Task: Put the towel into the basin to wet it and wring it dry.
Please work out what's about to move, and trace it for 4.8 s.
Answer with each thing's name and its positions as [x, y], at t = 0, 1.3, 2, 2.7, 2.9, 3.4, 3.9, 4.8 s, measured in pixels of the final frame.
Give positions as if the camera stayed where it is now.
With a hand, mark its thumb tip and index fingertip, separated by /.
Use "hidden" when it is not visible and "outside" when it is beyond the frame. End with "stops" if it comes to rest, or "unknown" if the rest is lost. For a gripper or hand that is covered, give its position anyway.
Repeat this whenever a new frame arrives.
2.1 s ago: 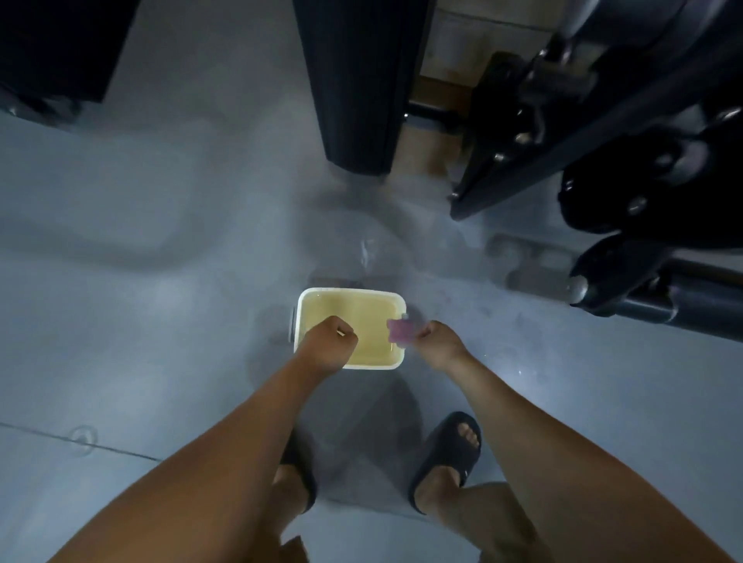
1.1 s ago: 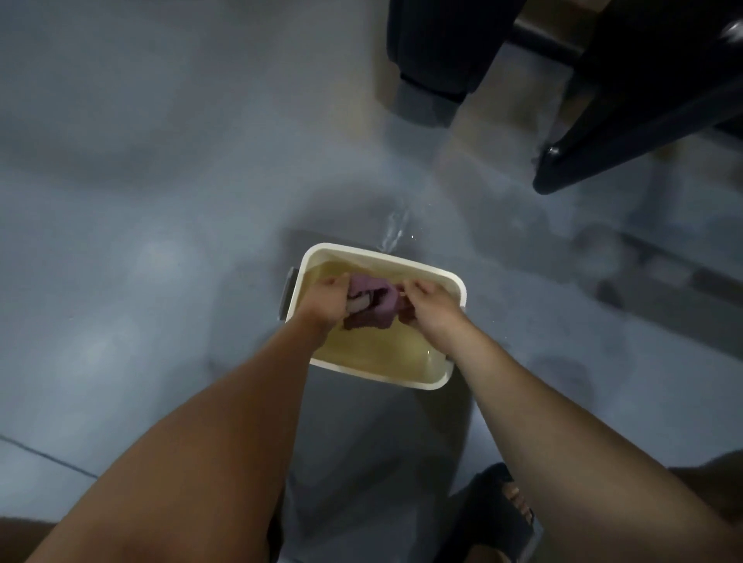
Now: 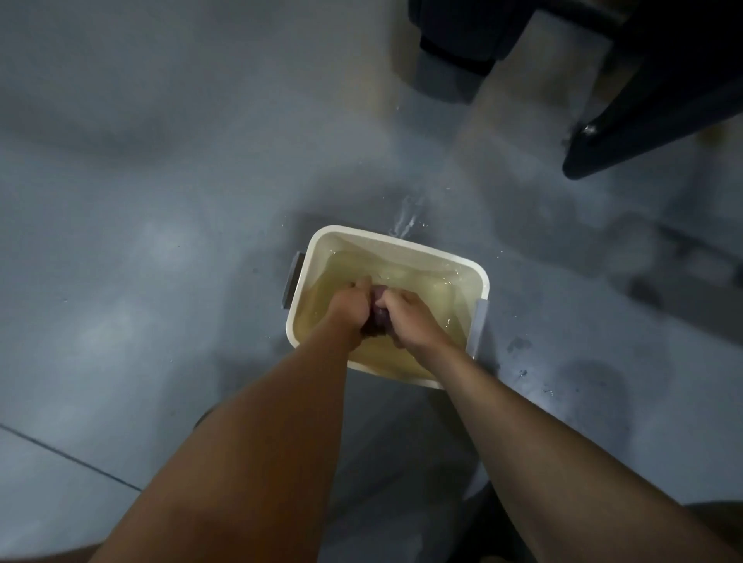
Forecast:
small purple and gray towel: [378, 309] [375, 315] [375, 325] [375, 307] [375, 303] [370, 311] [365, 320] [379, 303]
left hand: [366, 282]/[379, 294] [369, 312]/[385, 309] [384, 296]/[400, 300] [371, 297]/[384, 301] [374, 308]/[394, 306] [370, 303]/[378, 308] [364, 303]/[376, 309] [369, 300]/[379, 302]
right hand: [385, 300]/[383, 312] [380, 308]/[374, 324] [382, 305]/[374, 328] [368, 309]/[365, 324] [397, 296]/[391, 302] [362, 305]/[365, 306] [368, 301]/[368, 323] [377, 307]/[375, 311]

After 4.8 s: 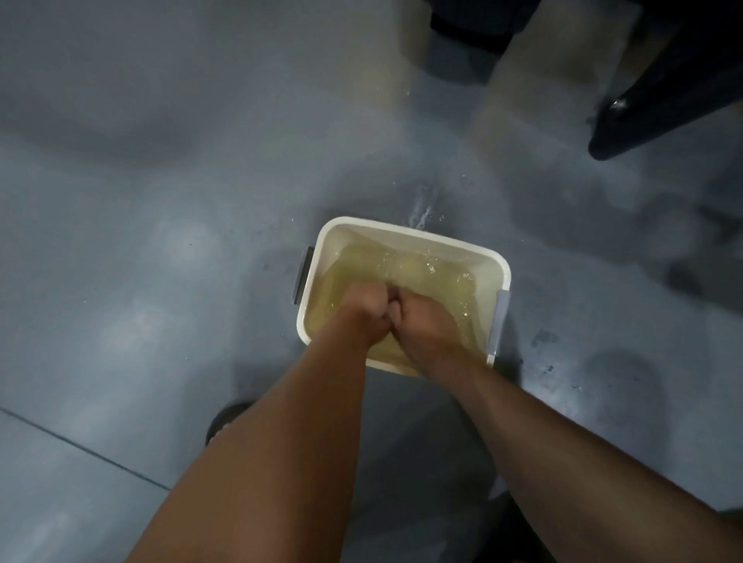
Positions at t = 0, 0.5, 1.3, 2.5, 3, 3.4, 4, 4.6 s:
small purple and gray towel: [392, 297] [417, 294] [425, 300] [405, 287] [404, 282] [403, 278] [407, 290] [403, 288]
left hand: [382, 294]/[392, 296] [398, 301]/[407, 287] [405, 284]/[411, 273] [394, 282]/[385, 286] [386, 321]/[384, 314] [394, 279]/[389, 260] [392, 288]/[384, 299] [402, 293]/[386, 297]
right hand: [391, 302]/[388, 306] [421, 278]/[423, 292] [417, 299]/[414, 296] [402, 301]/[415, 310] [412, 284]/[415, 280] [405, 306]/[415, 303] [403, 290]/[411, 296] [409, 288]/[429, 296]

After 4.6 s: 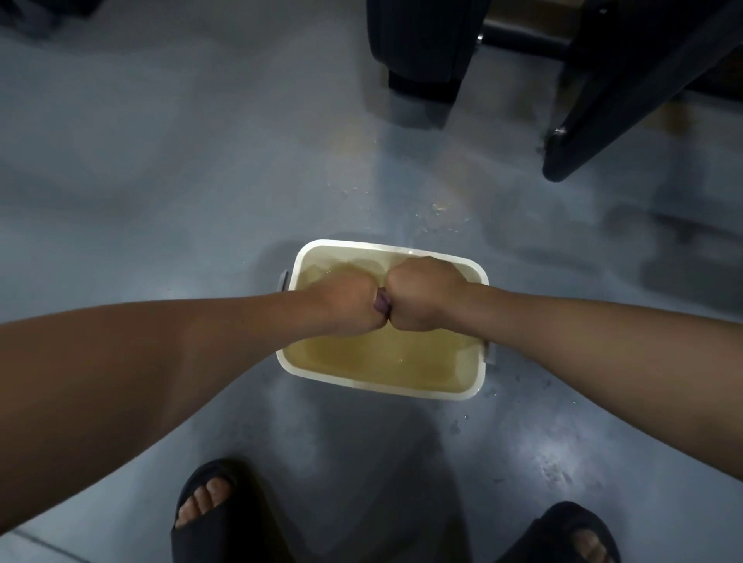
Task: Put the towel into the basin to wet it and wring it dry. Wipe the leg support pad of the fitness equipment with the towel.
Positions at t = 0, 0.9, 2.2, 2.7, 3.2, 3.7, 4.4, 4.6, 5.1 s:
small purple and gray towel: [382, 302] hidden hidden hidden hidden [400, 273] [408, 289] [391, 174] hidden
left hand: [382, 307]/[366, 313] [363, 315]/[361, 329] [370, 308]/[385, 282] [370, 324]/[366, 328] [382, 338]/[372, 314] [385, 273]/[374, 280] [372, 284]/[358, 288] [398, 104]/[429, 209] unknown
right hand: [389, 301]/[409, 306] [395, 306]/[399, 309] [377, 338]/[401, 314] [393, 305]/[397, 307] [386, 297]/[387, 292] [412, 280]/[410, 285] [427, 319]/[433, 324] [405, 308]/[442, 298] unknown

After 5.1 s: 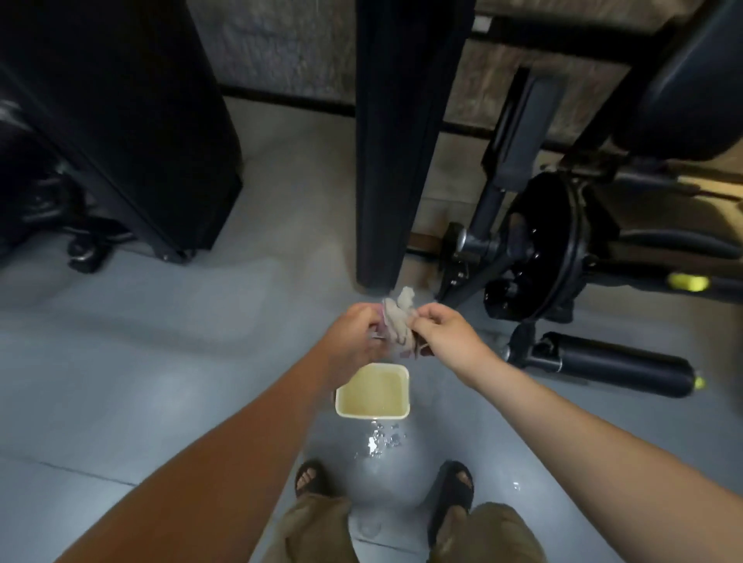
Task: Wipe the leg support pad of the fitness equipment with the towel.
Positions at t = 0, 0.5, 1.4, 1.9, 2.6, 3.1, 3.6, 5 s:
small purple and gray towel: [397, 322] [582, 286] outside outside outside outside [663, 249] [606, 240]
left hand: [380, 321]/[402, 325] [541, 287]/[550, 269] outside outside outside outside [651, 254]/[650, 257] [617, 249]/[609, 247]
right hand: [406, 320]/[409, 326] [629, 281]/[613, 283] outside outside outside outside [665, 233]/[655, 227] [612, 235]/[602, 238]

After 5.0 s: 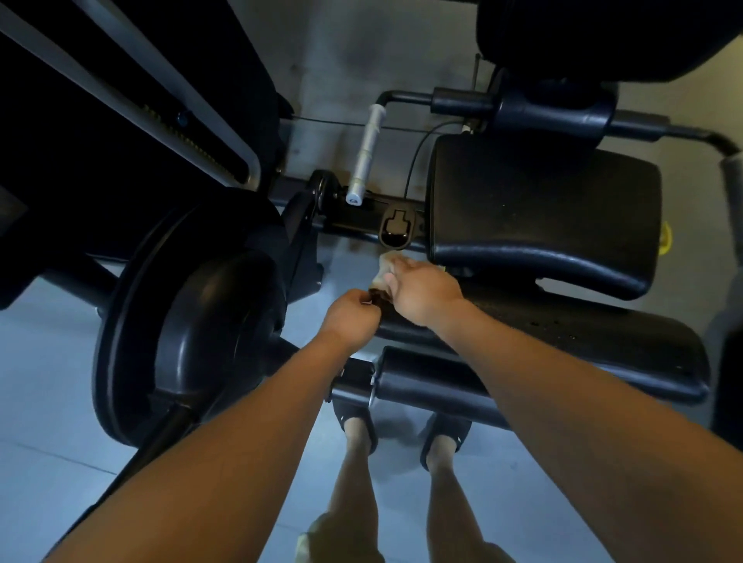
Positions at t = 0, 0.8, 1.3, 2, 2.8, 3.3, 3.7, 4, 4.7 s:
small purple and gray towel: [387, 276] [383, 288] [380, 278] [428, 282] [437, 302] [430, 314] [468, 336] [486, 325] [467, 288]
left hand: [369, 311]/[375, 297] [401, 313]/[387, 305] [402, 315]/[383, 315] [398, 312]/[389, 312] [401, 311]/[389, 315] [396, 309]/[385, 319] [417, 316]/[412, 280] [446, 312]/[430, 290] [437, 292]/[427, 288]
right hand: [388, 273]/[394, 267] [377, 269]/[389, 280] [382, 262]/[384, 271] [418, 297]/[423, 271] [412, 324]/[438, 276] [430, 354]/[426, 310] [446, 371]/[466, 331] [466, 356]/[479, 313] [465, 292]/[472, 282]

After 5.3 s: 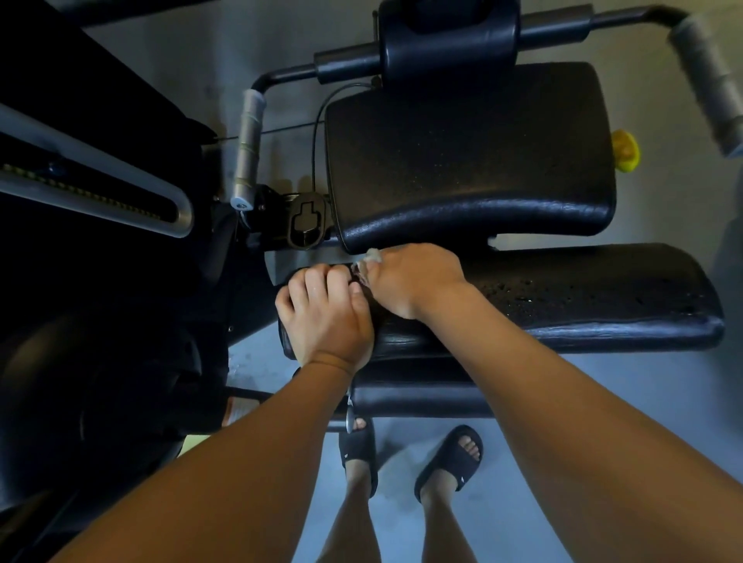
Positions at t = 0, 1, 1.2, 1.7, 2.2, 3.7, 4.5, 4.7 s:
small purple and gray towel: [369, 263] [415, 284] [415, 292] [453, 301] [463, 314] [560, 320] [508, 294] [496, 307]
left hand: [348, 288]/[338, 285] [349, 290]/[338, 284] [348, 290]/[338, 285] [348, 290]/[340, 284] [354, 299]/[350, 284] [445, 286]/[438, 275] [441, 282]/[438, 267] [441, 283]/[438, 268]
right hand: [368, 252]/[391, 282] [399, 306]/[404, 258] [411, 324]/[410, 272] [443, 336]/[452, 282] [458, 355]/[471, 319] [535, 341]/[562, 320] [527, 271]/[526, 252] [510, 291]/[503, 266]

